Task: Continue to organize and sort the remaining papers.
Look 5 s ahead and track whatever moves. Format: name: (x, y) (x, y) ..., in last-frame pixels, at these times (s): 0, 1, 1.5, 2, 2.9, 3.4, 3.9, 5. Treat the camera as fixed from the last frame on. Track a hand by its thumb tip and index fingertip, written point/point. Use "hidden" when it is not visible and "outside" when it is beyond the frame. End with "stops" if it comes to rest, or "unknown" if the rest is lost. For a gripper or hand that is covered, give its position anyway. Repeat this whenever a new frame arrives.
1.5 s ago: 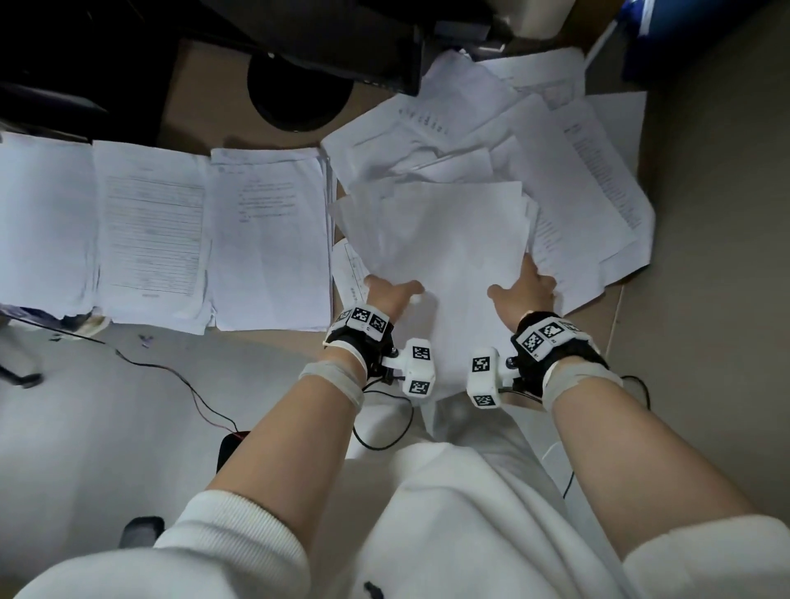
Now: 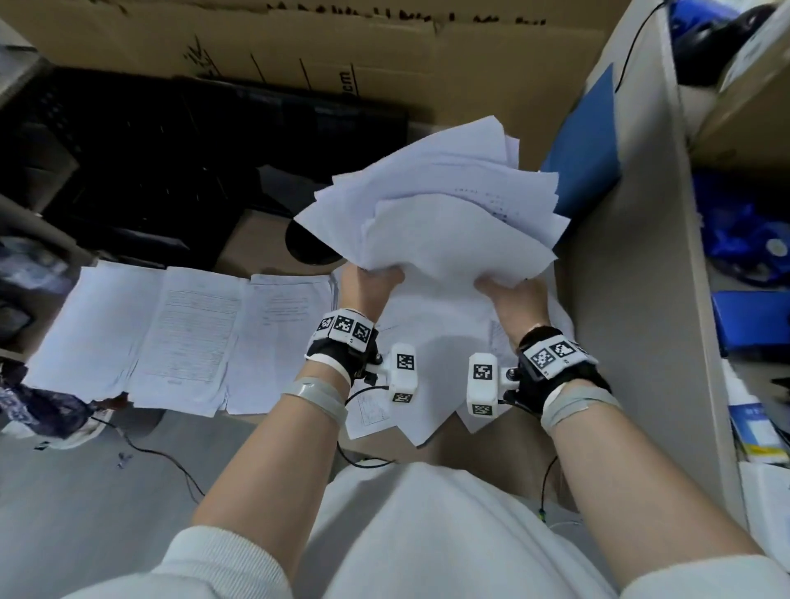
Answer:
bundle of white papers: (438, 222) (430, 263) (431, 263) (432, 271) (411, 242) (332, 277) (211, 335) (66, 315)
left hand: (403, 277)/(397, 263) (403, 231)/(383, 229) (388, 215)/(373, 223) (366, 227)/(364, 218) (380, 258)/(376, 252) (318, 303)/(310, 254) (221, 326)/(247, 352) (74, 313)/(86, 317)
right hand: (479, 281)/(489, 271) (460, 274)/(472, 267) (452, 278)/(458, 268) (455, 280)/(461, 269) (438, 286)/(447, 286) (369, 289)/(359, 282) (239, 377)/(239, 318) (79, 317)/(88, 306)

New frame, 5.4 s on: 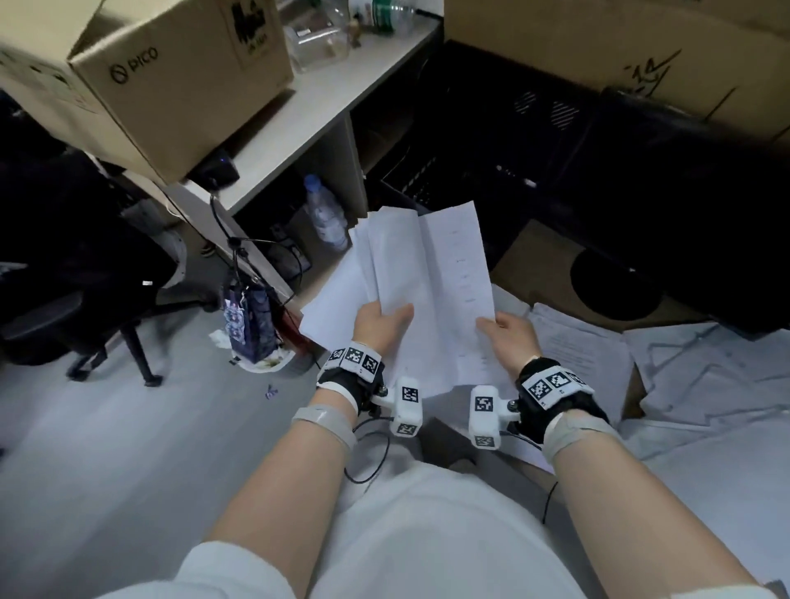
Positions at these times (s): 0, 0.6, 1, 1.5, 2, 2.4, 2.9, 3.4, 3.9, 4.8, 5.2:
bundle of white papers: (397, 294) (407, 302) (381, 280) (406, 269) (401, 296) (435, 307) (468, 303) (505, 315) (508, 322) (574, 366) (567, 336)
sheet with faint form and margin marks: (459, 290) (463, 310) (438, 293) (480, 323) (466, 328) (462, 319) stops
densely printed highlighted sheet: hidden hidden hidden hidden hidden hidden hidden (556, 342) (572, 382) (578, 373) (578, 373)
left hand: (408, 307)/(412, 306) (408, 313)/(410, 316) (384, 287)/(384, 288) (407, 281)/(409, 287) (403, 309)/(400, 312) (433, 301)/(430, 325) (477, 312)/(464, 333) (502, 329)/(498, 331) (511, 335)/(504, 341) (567, 355)/(575, 383) (584, 330)/(569, 358)
right hand: (479, 320)/(474, 331) (459, 327)/(458, 336) (446, 314)/(440, 319) (500, 365)/(489, 365) (480, 358)/(518, 361) (441, 337)/(452, 318) (466, 349)/(489, 325) (575, 367)/(566, 376) (626, 423)/(617, 426) (591, 408)/(587, 368) (572, 389)/(579, 344)

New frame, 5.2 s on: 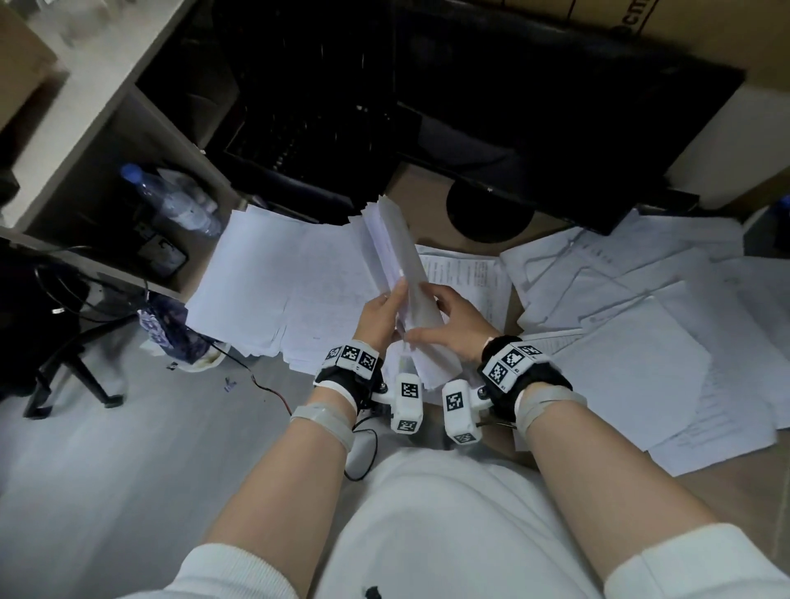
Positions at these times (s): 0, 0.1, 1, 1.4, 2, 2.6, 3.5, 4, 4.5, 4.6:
bundle of white papers: (401, 282) (385, 274) (262, 272) (183, 260) (185, 241) (236, 260) (280, 272) (271, 254) (244, 259) (228, 260)
blank white sheet: hidden hidden (328, 279) (268, 273) (250, 257) (215, 277) stops
blank white sheet: hidden hidden hidden hidden hidden hidden (328, 266) (310, 267) (300, 269) (282, 269)
left hand: (407, 274)/(416, 302) (405, 275)/(405, 293) (267, 282)/(247, 301) (193, 272)/(179, 294) (187, 255)/(166, 268) (232, 256)/(244, 281) (281, 291)/(281, 298) (278, 269)/(279, 276) (244, 275)/(238, 282) (226, 275)/(222, 286)
right hand: (405, 334)/(424, 285) (391, 323)/(406, 282) (366, 309)/(369, 326) (308, 298)/(311, 313) (265, 296)/(265, 299) (238, 301)/(255, 263) (339, 281)/(344, 305) (318, 261)/(315, 280) (321, 284)/(318, 298) (312, 289)/(311, 300)

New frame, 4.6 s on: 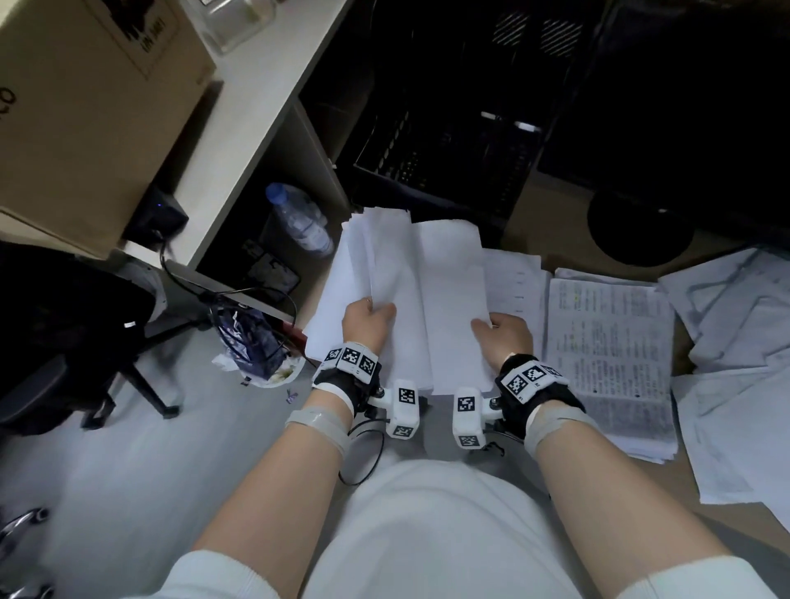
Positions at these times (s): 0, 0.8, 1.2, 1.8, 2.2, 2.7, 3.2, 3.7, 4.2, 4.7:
bundle of white papers: (393, 291) (342, 275) (376, 284) (360, 292) (329, 272) (360, 277) (399, 290) (381, 287) (444, 290) (545, 336)
blank white sheet: (454, 303) (400, 288) (408, 267) hidden hidden hidden hidden hidden hidden hidden
blank white sheet: hidden hidden hidden (425, 292) (401, 297) (355, 301) stops
sheet with printed paragraphs: hidden hidden hidden hidden hidden hidden hidden (450, 280) (502, 306) (590, 355)
left hand: (390, 308)/(385, 321) (342, 286)/(328, 302) (377, 286)/(389, 301) (359, 301)/(355, 319) (326, 288)/(310, 303) (353, 280)/(347, 305) (422, 295)/(410, 292) (382, 306)/(375, 320) (437, 307)/(432, 311) (540, 349)/(531, 354)
right hand: (481, 323)/(492, 339) (408, 304)/(425, 288) (388, 330)/(404, 291) (451, 310)/(451, 329) (415, 314)/(414, 318) (390, 299)/(398, 279) (413, 338)/(425, 292) (483, 303)/(473, 317) (533, 331)/(522, 343) (641, 398)/(629, 400)

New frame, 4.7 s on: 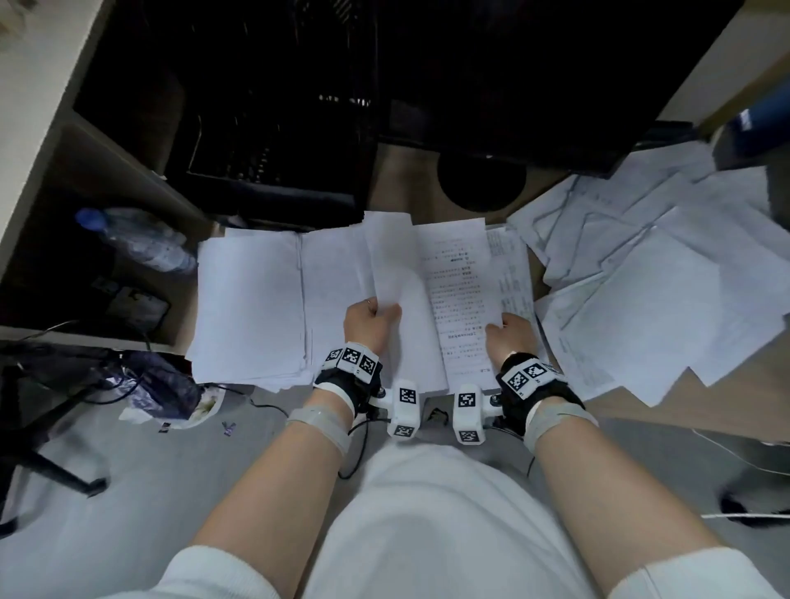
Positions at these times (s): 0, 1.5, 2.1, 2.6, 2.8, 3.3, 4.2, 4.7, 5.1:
bundle of white papers: (400, 296) (417, 302) (270, 325) (178, 342) (209, 339) (270, 263) (291, 245) (297, 247) (301, 278)
sheet with printed paragraphs: (459, 303) (482, 286) stops
blank white sheet: hidden (451, 271) (334, 300) (252, 300) (234, 307) stops
printed sheet with corner QR code: hidden hidden hidden hidden hidden hidden hidden (342, 237) (373, 269)
left hand: (397, 309)/(394, 317) (442, 318)/(437, 327) (287, 345)/(287, 361) (196, 357)/(207, 382) (220, 352)/(219, 376) (277, 279)/(262, 315) (314, 263)/(316, 273) (331, 272)/(324, 274) (303, 304)/(308, 302)
right hand: (497, 327)/(490, 333) (479, 293)/(467, 296) (382, 307)/(396, 322) (300, 333)/(296, 338) (285, 328)/(295, 313) (320, 294)/(316, 272) (316, 268)/(324, 269) (332, 280)/(340, 286) (393, 291)/(403, 288)

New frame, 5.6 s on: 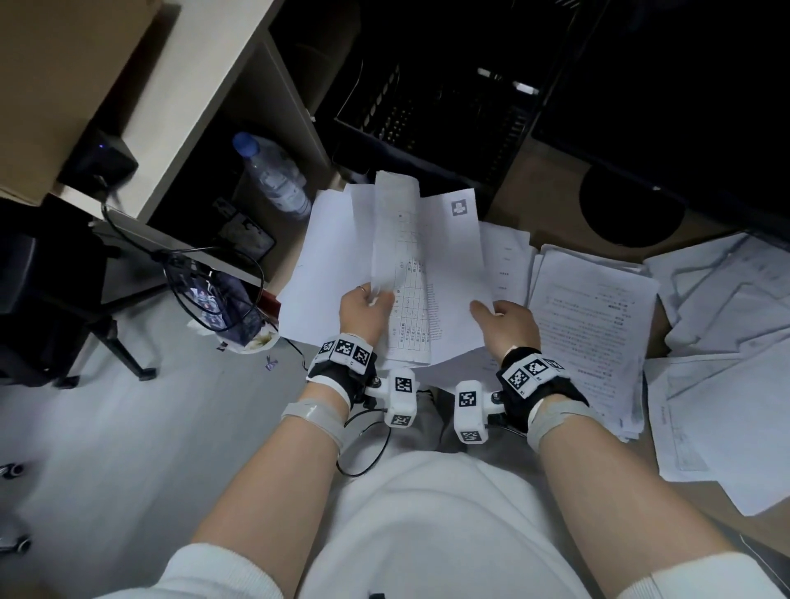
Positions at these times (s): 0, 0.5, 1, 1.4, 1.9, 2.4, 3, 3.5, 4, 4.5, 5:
bundle of white papers: (397, 266) (485, 270) (560, 306) (599, 304) (598, 286) (504, 279) (434, 248) (517, 266) (567, 297) (551, 300) (515, 293)
printed sheet with corner QR code: (452, 274) (553, 313) (587, 332) (602, 313) (602, 313) (602, 313) (602, 313) (602, 313) (602, 313) hidden hidden
worn sheet with printed tables: (405, 272) (499, 278) (587, 311) (630, 312) (646, 297) (581, 277) (455, 246) (542, 274) (605, 303) (640, 318) (610, 342)
left hand: (387, 294)/(391, 292) (476, 296)/(478, 295) (551, 317)/(552, 342) (584, 323)/(600, 337) (616, 321)/(622, 324) (499, 305)/(505, 309) (444, 275)/(447, 284) (503, 290)/(511, 296) (552, 322)/(560, 323) (544, 334)/(543, 356) (513, 327)/(498, 354)
right hand: (479, 304)/(491, 326) (606, 366)/(613, 359) (630, 372)/(656, 360) (631, 353)/(628, 320) (622, 357)/(626, 305) (601, 313)/(593, 329) (457, 296)/(450, 284) (601, 304)/(577, 323) (647, 329)/(609, 343) (659, 362)/(656, 359) (638, 379)/(634, 366)

